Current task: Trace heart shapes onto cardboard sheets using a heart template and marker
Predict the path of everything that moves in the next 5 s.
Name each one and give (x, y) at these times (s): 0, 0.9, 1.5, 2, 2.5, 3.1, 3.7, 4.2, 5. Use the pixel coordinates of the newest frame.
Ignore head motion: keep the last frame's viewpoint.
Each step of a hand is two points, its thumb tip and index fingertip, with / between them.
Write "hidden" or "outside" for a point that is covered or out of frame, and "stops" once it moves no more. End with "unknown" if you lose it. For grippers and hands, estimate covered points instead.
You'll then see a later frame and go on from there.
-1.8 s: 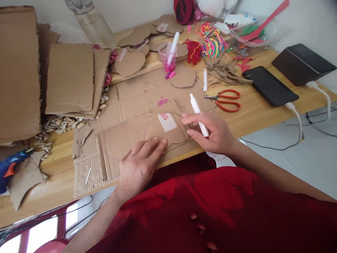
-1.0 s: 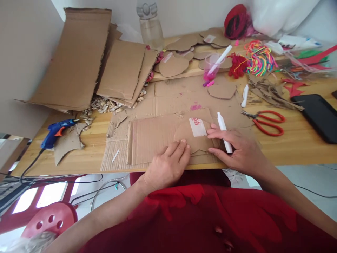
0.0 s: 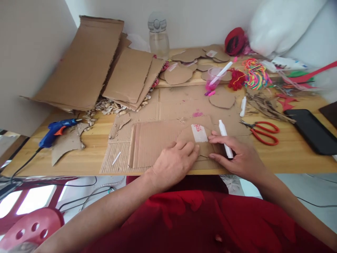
white marker: (225, 139) (255, 130) (251, 133) (251, 135) (247, 135) (246, 135) (229, 136) (225, 136) (225, 135)
left hand: (189, 156)/(197, 147) (195, 148)/(204, 141) (195, 149)/(209, 141) (193, 151)/(210, 142) (195, 151)/(211, 141) (196, 151)/(210, 141) (199, 152)/(209, 141) (184, 145)/(184, 117) (182, 146)/(180, 118)
right hand: (211, 153)/(210, 142) (254, 124)/(238, 124) (245, 128)/(233, 129) (245, 131)/(233, 131) (239, 132)/(229, 130) (238, 132)/(230, 130) (213, 154)/(217, 138) (210, 155)/(214, 140) (209, 156)/(213, 139)

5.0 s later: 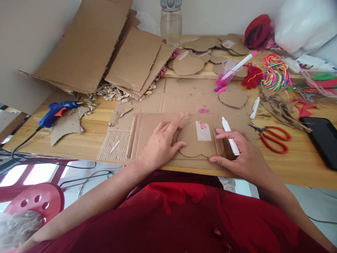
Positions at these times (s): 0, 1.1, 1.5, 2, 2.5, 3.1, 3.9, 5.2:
white marker: (230, 136) (230, 136) (264, 136) (262, 136) (249, 140) (252, 125) (178, 124) (174, 129)
cardboard heart template with white sticker: (197, 139) (198, 140) (204, 140) (205, 140) (204, 140) (199, 139) (196, 141) (192, 145)
left hand: (183, 142)/(185, 112) (195, 146)/(188, 145) (195, 143)/(187, 147) (193, 139)/(192, 141) (197, 147)/(204, 137) (207, 148)/(208, 134) (203, 150)/(205, 150) (203, 151)/(207, 152)
right hand: (210, 156)/(217, 138) (209, 157)/(215, 138) (249, 134)/(247, 132) (247, 136)/(244, 133) (232, 143)/(231, 140) (241, 122)/(230, 122) (169, 130)/(176, 130) (167, 135)/(174, 136)

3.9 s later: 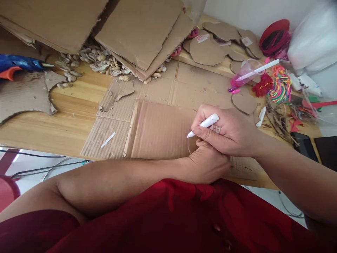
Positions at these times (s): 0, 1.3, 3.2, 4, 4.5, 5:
white marker: (204, 125) (199, 131) (199, 137) (202, 130) (224, 108) (275, 122)
cardboard heart template with white sticker: (205, 143) (200, 147) hidden (197, 145) (206, 139) (211, 140)
right hand: (192, 131)/(198, 132) (189, 138)/(196, 139) (191, 145)/(199, 147) (193, 140)/(201, 142) (216, 111)/(215, 116) (280, 115)/(263, 118)

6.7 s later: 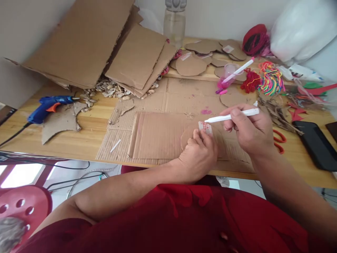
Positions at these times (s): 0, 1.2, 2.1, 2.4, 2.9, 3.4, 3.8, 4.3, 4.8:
white marker: (233, 116) (186, 123) (197, 113) (196, 113) (192, 117) (203, 112) (216, 128) (220, 127) (225, 124)
left hand: (208, 146)/(210, 135) (206, 148)/(208, 146) (209, 145)/(210, 136) (208, 144)/(209, 135) (207, 145)/(207, 137) (206, 145)/(209, 135) (200, 143)/(205, 137) (187, 140)/(201, 144) (195, 147)/(207, 141)
right hand: (231, 108)/(221, 117) (180, 124)/(184, 127) (189, 111)/(196, 116) (188, 112)/(196, 116) (184, 118)/(192, 121) (200, 107)/(201, 114) (210, 135)/(205, 132) (213, 138)/(210, 130) (222, 127)/(216, 126)

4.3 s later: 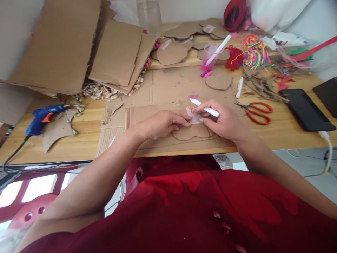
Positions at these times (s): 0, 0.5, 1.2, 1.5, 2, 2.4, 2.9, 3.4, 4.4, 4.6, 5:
white marker: (204, 108) (208, 104) (225, 96) (209, 105) (206, 103) (176, 111) (171, 118) (168, 115) (175, 102) (174, 102) (181, 98)
cardboard heart template with white sticker: (192, 126) (194, 122) (194, 122) (192, 120) (191, 122) (187, 126) (186, 131) (185, 130) (187, 124) stops
left hand: (177, 126)/(190, 127) (186, 131)/(196, 124) (190, 133)/(199, 124) (194, 132)/(196, 125) (199, 129)/(198, 124) (197, 133)/(203, 128) (198, 133)/(206, 125) (196, 133)/(202, 127) (196, 129)/(196, 126) (198, 130)/(198, 123) (198, 131)/(200, 120)
right hand: (200, 119)/(196, 112) (206, 107)/(201, 107) (231, 95)/(214, 96) (204, 113)/(196, 111) (205, 106)/(196, 100) (169, 110)/(175, 117) (164, 125)/(170, 125) (162, 123)/(168, 122) (170, 104)/(175, 106) (170, 103)/(176, 104) (175, 99)/(180, 102)

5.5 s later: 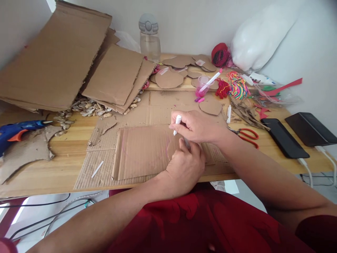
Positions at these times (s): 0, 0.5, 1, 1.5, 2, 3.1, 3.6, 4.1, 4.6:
white marker: (177, 124) (187, 120) (190, 119) (187, 120) (190, 118) (192, 119) (191, 118) (202, 123) (202, 123)
right hand: (174, 126)/(179, 128) (179, 122)/(184, 124) (183, 120)/(188, 122) (181, 120)/(186, 123) (184, 118)/(189, 121) (187, 118)/(191, 121) (188, 118)/(191, 122) (197, 122)/(203, 125) (196, 123)/(201, 124)

